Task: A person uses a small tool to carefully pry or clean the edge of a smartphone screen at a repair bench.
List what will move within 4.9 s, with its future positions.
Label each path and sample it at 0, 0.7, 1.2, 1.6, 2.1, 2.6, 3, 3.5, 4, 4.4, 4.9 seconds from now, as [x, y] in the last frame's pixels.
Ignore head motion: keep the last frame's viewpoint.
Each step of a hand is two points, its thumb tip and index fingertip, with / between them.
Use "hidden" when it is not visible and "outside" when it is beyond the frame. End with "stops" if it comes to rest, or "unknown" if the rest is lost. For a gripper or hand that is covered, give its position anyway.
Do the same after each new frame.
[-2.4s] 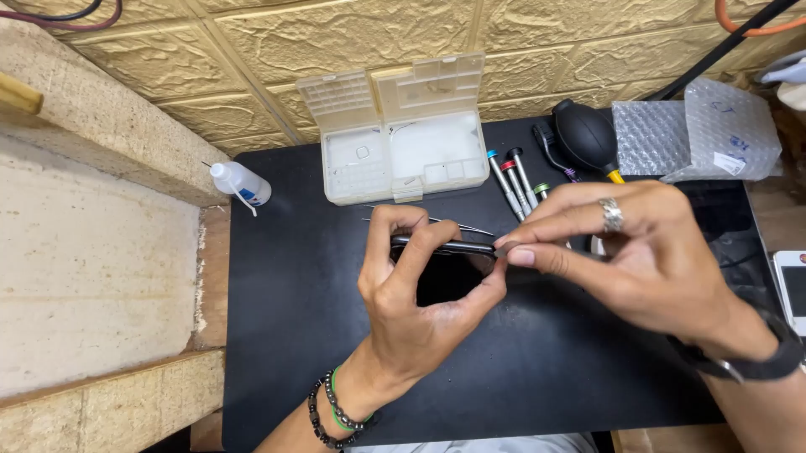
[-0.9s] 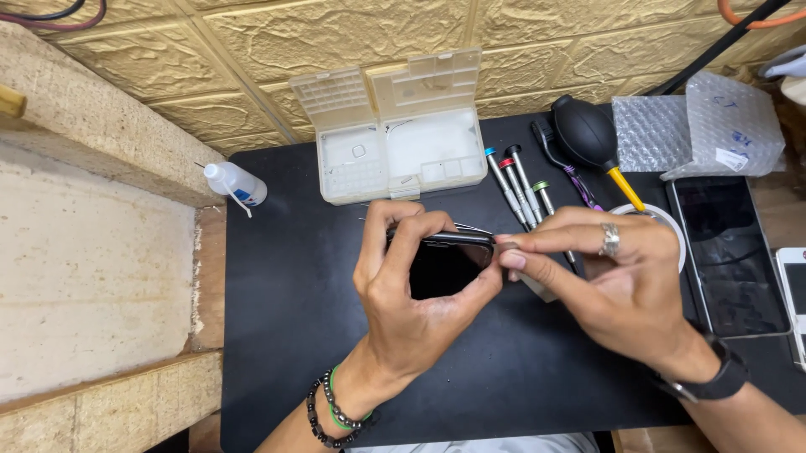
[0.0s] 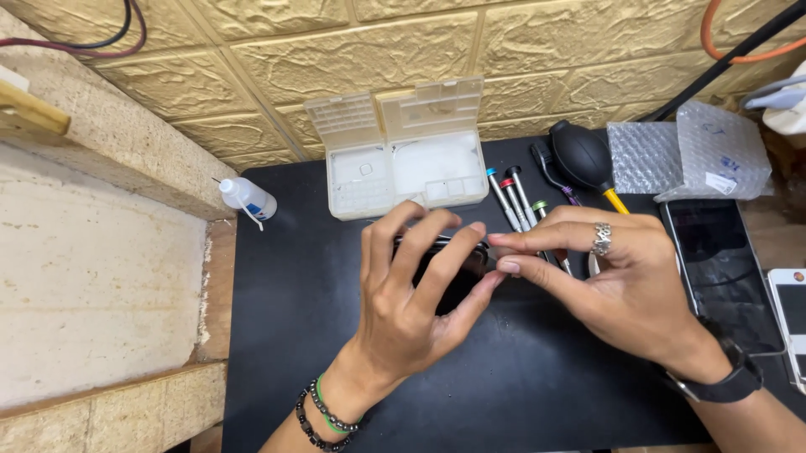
black smartphone: [456, 274] [468, 288] [457, 278] [468, 286] [442, 277] [466, 290] [452, 287] [463, 288] [423, 271] [453, 293] [453, 295]
thin metal pry tool: [496, 252] [458, 237] [417, 212] hidden hidden hidden hidden hidden hidden hidden hidden
left hand: [497, 264]/[477, 230] [474, 260]/[447, 227] [454, 273]/[411, 209] [453, 270]/[422, 225] [425, 246]/[412, 211] [448, 258]/[402, 230] [455, 260]/[404, 224] [459, 263]/[412, 227] [441, 260]/[393, 232] [447, 262]/[413, 231] [452, 267]/[413, 233]
right hand: [501, 264]/[498, 241] [472, 245]/[454, 219] [421, 222]/[412, 198] [404, 224]/[398, 219] [427, 218]/[434, 224] [416, 224]/[403, 218] [403, 229]/[383, 219] [412, 236]/[394, 225] [408, 247]/[386, 229] [409, 243]/[390, 230] [437, 250]/[393, 235]

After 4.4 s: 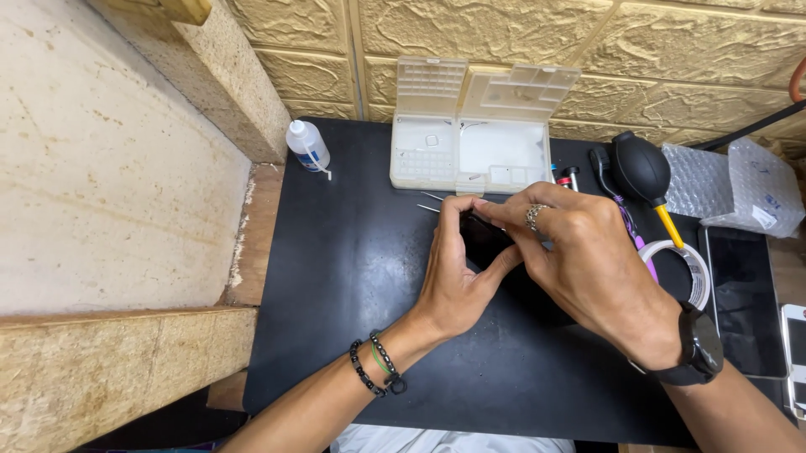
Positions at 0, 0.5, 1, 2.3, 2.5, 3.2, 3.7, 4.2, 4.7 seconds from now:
black smartphone: [519, 277] [518, 279] [523, 277] [536, 274] [519, 274] [536, 276] [538, 270] [539, 272] [540, 279]
right hand: [496, 220]/[476, 204] [517, 232]/[474, 210] [520, 229]/[486, 197] [498, 205]/[484, 201] [508, 212]/[490, 200] [498, 212]/[487, 199] [498, 204]/[492, 202] [487, 208]/[486, 206] [489, 211]/[487, 206]

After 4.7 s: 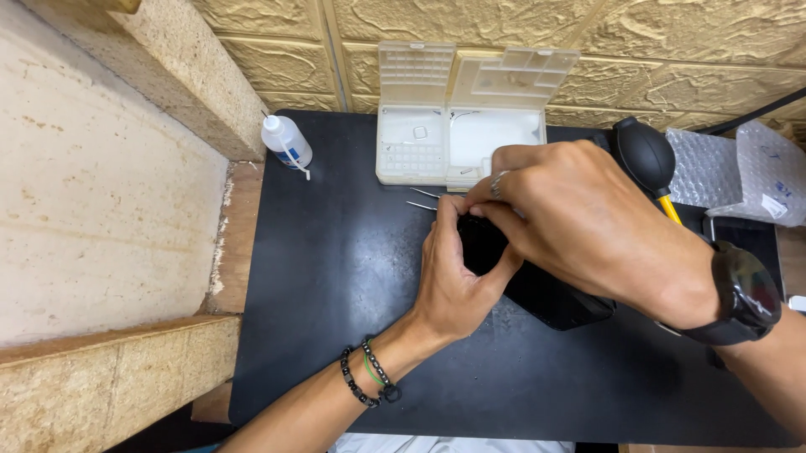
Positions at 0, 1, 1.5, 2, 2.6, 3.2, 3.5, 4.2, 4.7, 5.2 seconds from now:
thin metal pry tool: hidden hidden [554, 227] [550, 233] [533, 213] [559, 225] [563, 235] [548, 236] [548, 217] [559, 223]
left hand: [521, 243]/[485, 218] [529, 239]/[488, 222] [540, 260]/[484, 219] [534, 259]/[479, 220] [540, 266]/[481, 226] [476, 241]/[483, 224] [467, 228]/[485, 222] [486, 268]/[482, 227] [476, 215]/[490, 218] [558, 305]/[481, 211]
right hand: [480, 210]/[478, 204] [497, 161]/[483, 169] [509, 218]/[509, 208] [498, 227]/[504, 217] [484, 228]/[479, 221] [502, 217]/[502, 207] [505, 230]/[504, 213] [494, 239]/[485, 222] [505, 222]/[494, 212] [507, 219]/[502, 216]

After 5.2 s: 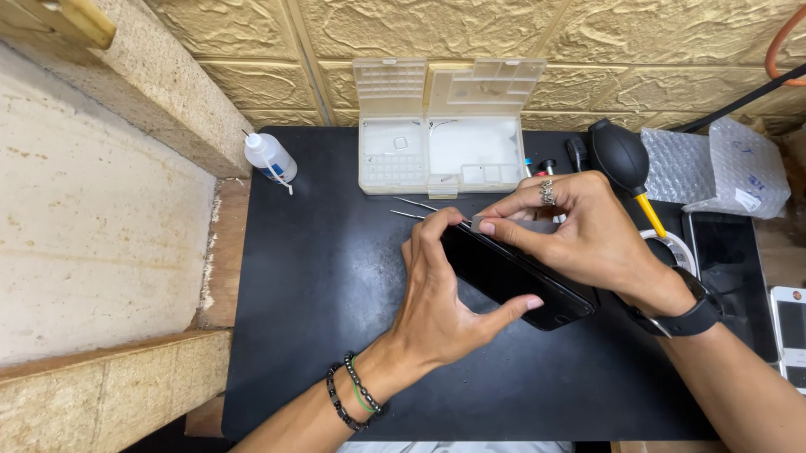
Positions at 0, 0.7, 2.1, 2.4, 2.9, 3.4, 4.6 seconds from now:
black smartphone: [515, 274] [496, 279] [503, 282] [513, 284] [509, 285] [519, 288] [521, 288]
thin metal pry tool: [531, 225] [524, 247] [540, 259] [486, 251] [543, 264] [552, 255] [571, 263]
left hand: [535, 305]/[457, 216] [539, 320]/[452, 214] [455, 223]/[465, 245] [454, 236]/[467, 246] [461, 231]/[466, 243] [462, 228]/[465, 245] [466, 226]/[470, 245]
right hand: [481, 223]/[477, 221] [478, 242]/[475, 230] [491, 254]/[477, 234] [486, 259]/[474, 252] [499, 262]/[486, 248] [493, 262]/[488, 240] [512, 266]/[506, 255]

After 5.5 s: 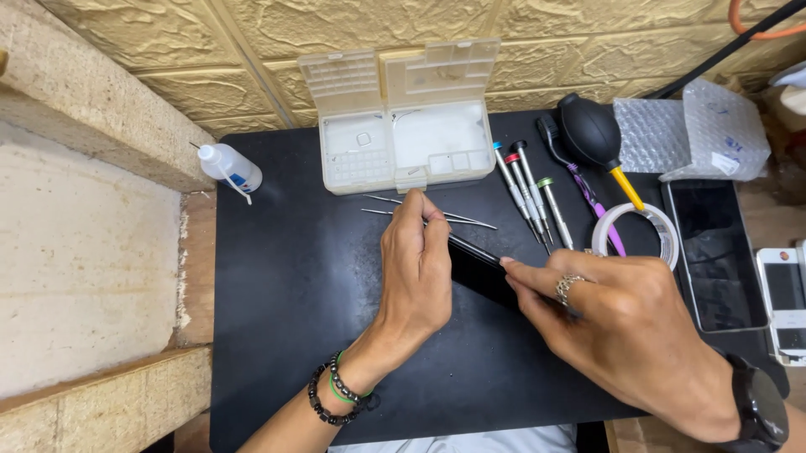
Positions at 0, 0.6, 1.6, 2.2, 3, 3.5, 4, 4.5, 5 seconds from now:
thin metal pry tool: [554, 302] [550, 284] [580, 300] hidden hidden [604, 295] [613, 297] [623, 300] [633, 302]
right hand: [518, 284]/[508, 271] [518, 271]/[495, 260] [536, 287]/[523, 265] [531, 292]/[515, 269] [554, 294]/[541, 279] [555, 294]/[536, 272] [577, 299]/[572, 287] [577, 306]/[569, 296] [579, 305]/[564, 282]

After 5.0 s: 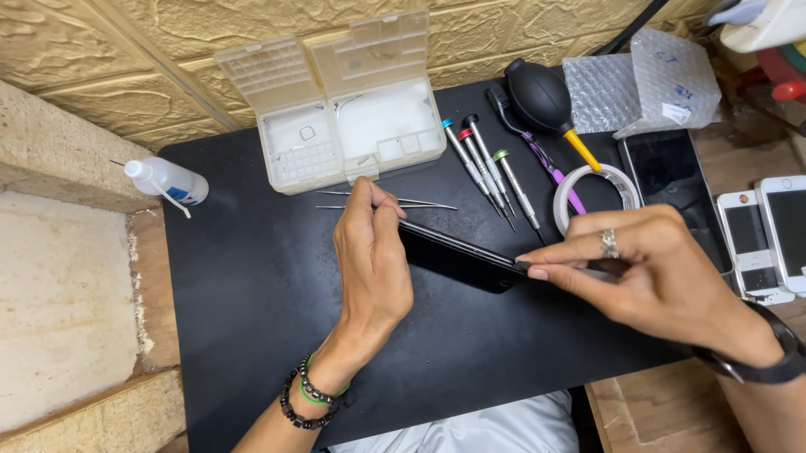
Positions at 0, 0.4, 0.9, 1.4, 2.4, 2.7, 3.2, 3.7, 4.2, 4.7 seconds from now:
black smartphone: [453, 252] [455, 253] [456, 254] [453, 253] [452, 250] [452, 251] [454, 252] [452, 246] [446, 234] [447, 236]
thin metal pry tool: [587, 268] hidden hidden hidden [585, 319] [587, 320] [586, 317] [588, 259] [528, 230] [533, 243]
left hand: [378, 209]/[395, 224] [380, 211]/[398, 221] [379, 212]/[399, 220] [379, 212]/[397, 221] [379, 210]/[398, 218] [378, 210]/[399, 218] [379, 211]/[401, 219] [383, 201]/[402, 209] [393, 221]/[397, 172] [422, 273]/[406, 148]
right hand: [537, 277]/[519, 256] [558, 279]/[556, 272] [551, 282]/[547, 273] [546, 290]/[538, 275] [545, 282]/[550, 274] [547, 282]/[551, 275] [546, 282]/[551, 275] [573, 256]/[563, 244] [494, 294]/[507, 205] [499, 310]/[502, 228]

